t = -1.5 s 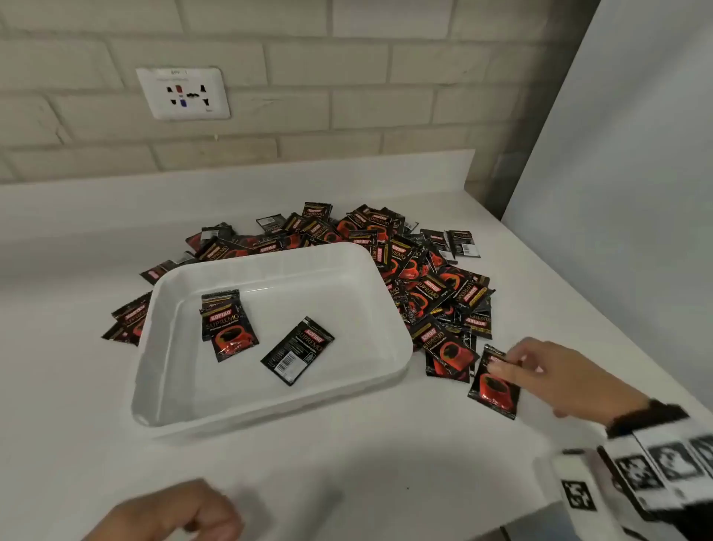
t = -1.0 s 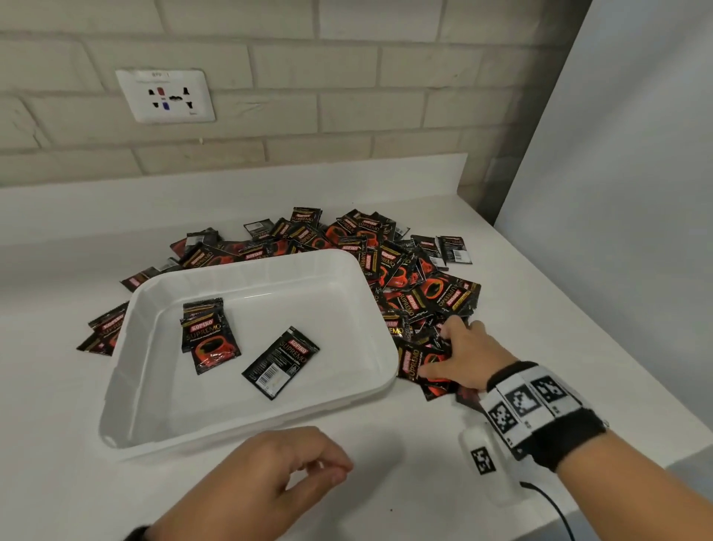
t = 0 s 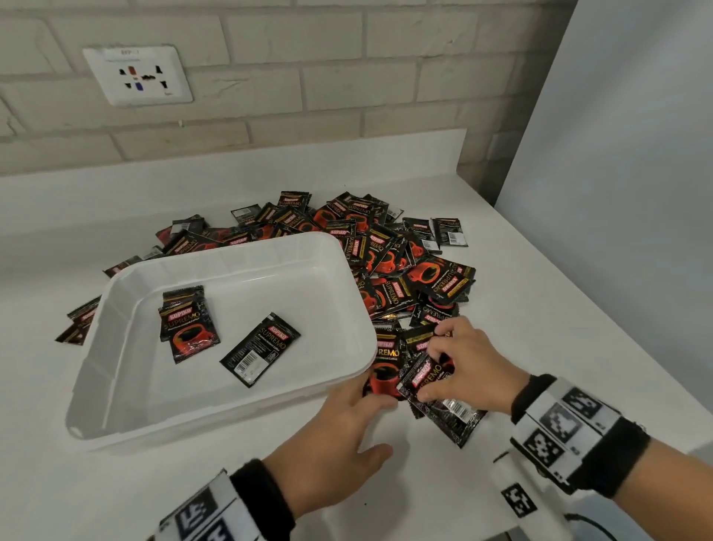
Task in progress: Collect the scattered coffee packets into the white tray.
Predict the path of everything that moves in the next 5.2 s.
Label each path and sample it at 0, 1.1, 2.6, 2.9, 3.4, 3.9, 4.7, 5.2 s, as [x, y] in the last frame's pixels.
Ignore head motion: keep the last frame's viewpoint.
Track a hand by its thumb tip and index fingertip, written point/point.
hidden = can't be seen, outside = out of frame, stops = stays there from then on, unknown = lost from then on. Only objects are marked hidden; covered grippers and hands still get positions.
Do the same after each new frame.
bunch of black coffee packets: [440, 399] [429, 396] [293, 369] [123, 308] [145, 345] [143, 398] [137, 400] [96, 425]
bunch of black and red coffee packets: hidden hidden [424, 374] [429, 375] [413, 318] [221, 375] [211, 386] [164, 413]
left hand: [398, 438]/[408, 386] [425, 433]/[413, 363] [292, 428]/[293, 338] [65, 331]/[59, 304] [151, 347]/[159, 269] [162, 395]/[193, 348] [148, 374]/[183, 340] [112, 470]/[152, 411]
right hand: [409, 399]/[434, 371] [409, 372]/[415, 354] [407, 377]/[427, 366] [403, 374]/[422, 354] [385, 291]/[376, 260] [198, 354]/[209, 333] [213, 369]/[197, 364] [184, 428]/[153, 402]

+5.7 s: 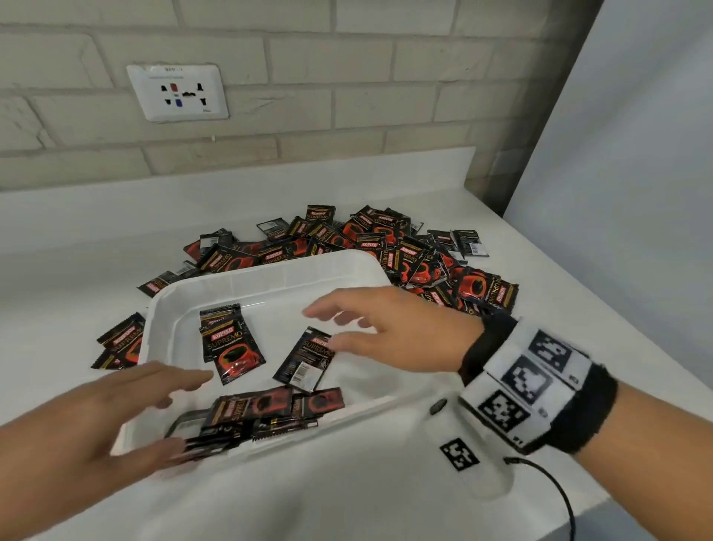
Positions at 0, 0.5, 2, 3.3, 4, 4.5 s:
stack of black and red coffee packets: [486, 289] [484, 288] [515, 286] [455, 279] [435, 352] [429, 324]
black coffee packet with barcode: [490, 358] [490, 358] [490, 358] [481, 355] [456, 310] [502, 286]
left hand: [194, 428]/[227, 365] [371, 390]/[383, 360] [507, 319]/[497, 280] [503, 285]/[456, 262] [484, 359]/[450, 332] [456, 304]/[437, 294]
right hand: [322, 337]/[295, 311] [494, 285]/[496, 273] [501, 279]/[508, 242] [485, 366]/[467, 328] [447, 301]/[461, 297] [489, 280]/[489, 276]

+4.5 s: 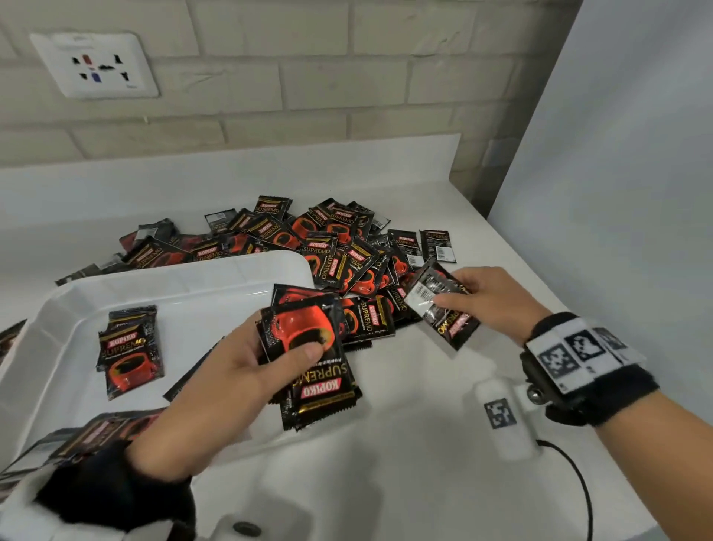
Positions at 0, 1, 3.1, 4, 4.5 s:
stack of black and red coffee packets: [309, 357] [309, 332] [9, 336] [64, 461] [116, 466]
black coffee packet with barcode: [442, 305] [305, 322] outside hidden hidden
small bunch of coffee packets: hidden hidden [328, 235] [137, 456] [180, 460]
left hand: [335, 338]/[325, 319] [328, 307]/[272, 260] outside/[20, 304] outside/[140, 416] [76, 527]/[179, 422]
right hand: [430, 296]/[431, 291] [379, 250]/[364, 239] [327, 241]/[307, 197] [86, 523]/[130, 430] [197, 478]/[176, 441]

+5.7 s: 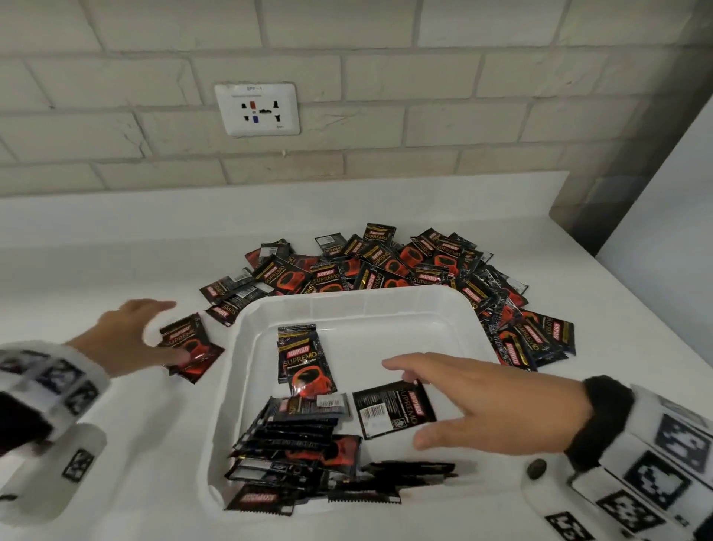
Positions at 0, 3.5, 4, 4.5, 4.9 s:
bunch of black and red coffee packets: [189, 348] [283, 369] [411, 353] [417, 366] [398, 336]
small bunch of black and red coffee packets: hidden [554, 375] [564, 345] [422, 355] [405, 336]
left hand: [190, 359]/[172, 305] [271, 391]/[232, 297] [434, 353]/[415, 299] [437, 343]/[435, 292] [443, 388]/[401, 305]
right hand: [401, 435]/[371, 350] [543, 385]/[545, 355] [568, 364]/[540, 308] [424, 399]/[415, 297] [412, 372]/[399, 285]

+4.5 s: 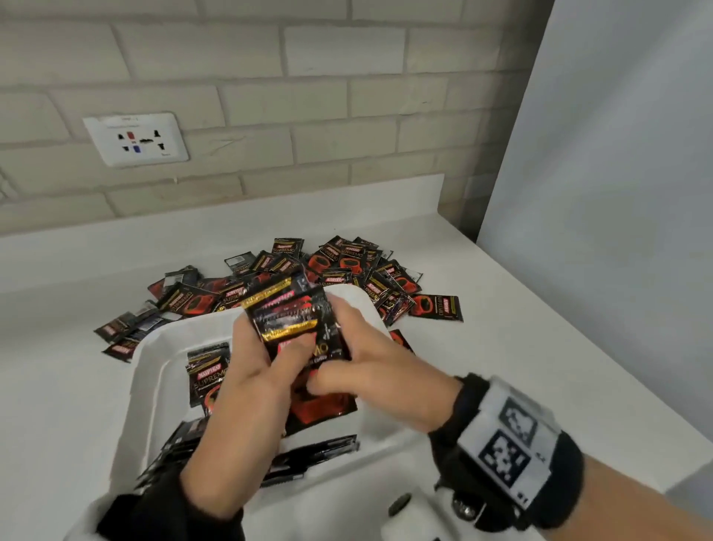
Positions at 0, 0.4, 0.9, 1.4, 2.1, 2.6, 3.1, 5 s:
bunch of black and red coffee packets: [295, 351] [282, 329] [330, 438] [361, 430] stops
small bunch of black and red coffee packets: [306, 344] [294, 330] [338, 436] [364, 424] stops
thick bunch of coffee packets: hidden hidden hidden hidden [402, 344] [389, 283] [398, 285] hidden
left hand: [308, 327]/[300, 284] [307, 361]/[276, 301] [334, 468]/[306, 365] [341, 482]/[342, 388] [336, 447]/[331, 374] unknown
right hand: [295, 375]/[285, 292] [294, 359]/[276, 285] [346, 436]/[308, 402] [336, 391]/[318, 364] [383, 364]/[390, 333] [375, 292]/[390, 299] [392, 295]/[404, 258] [426, 305]/[438, 306]

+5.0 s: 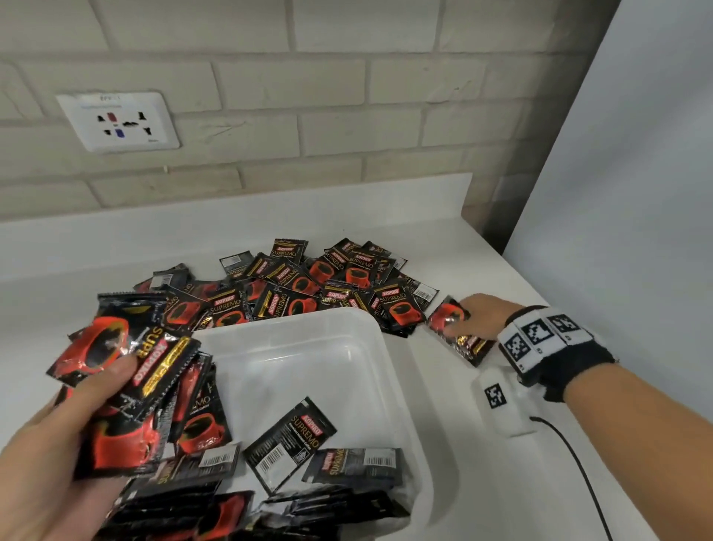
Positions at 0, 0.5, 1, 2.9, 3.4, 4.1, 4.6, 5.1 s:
thick bunch of coffee packets: hidden hidden [145, 376] [199, 501] [199, 501] hidden hidden hidden
small bunch of coffee packets: [460, 330] [390, 309] [446, 298] [346, 460] [346, 460] hidden hidden hidden
pile of coffee packets: [284, 287] [284, 287] [284, 287] [284, 287] [284, 287] [284, 287] [271, 293] [302, 299]
right hand: [440, 331]/[454, 332] [375, 314]/[396, 290] [421, 306]/[436, 276] [396, 467]/[379, 397] [462, 447]/[422, 369] [341, 289]/[322, 253] [343, 313]/[311, 267] [400, 334]/[371, 280]

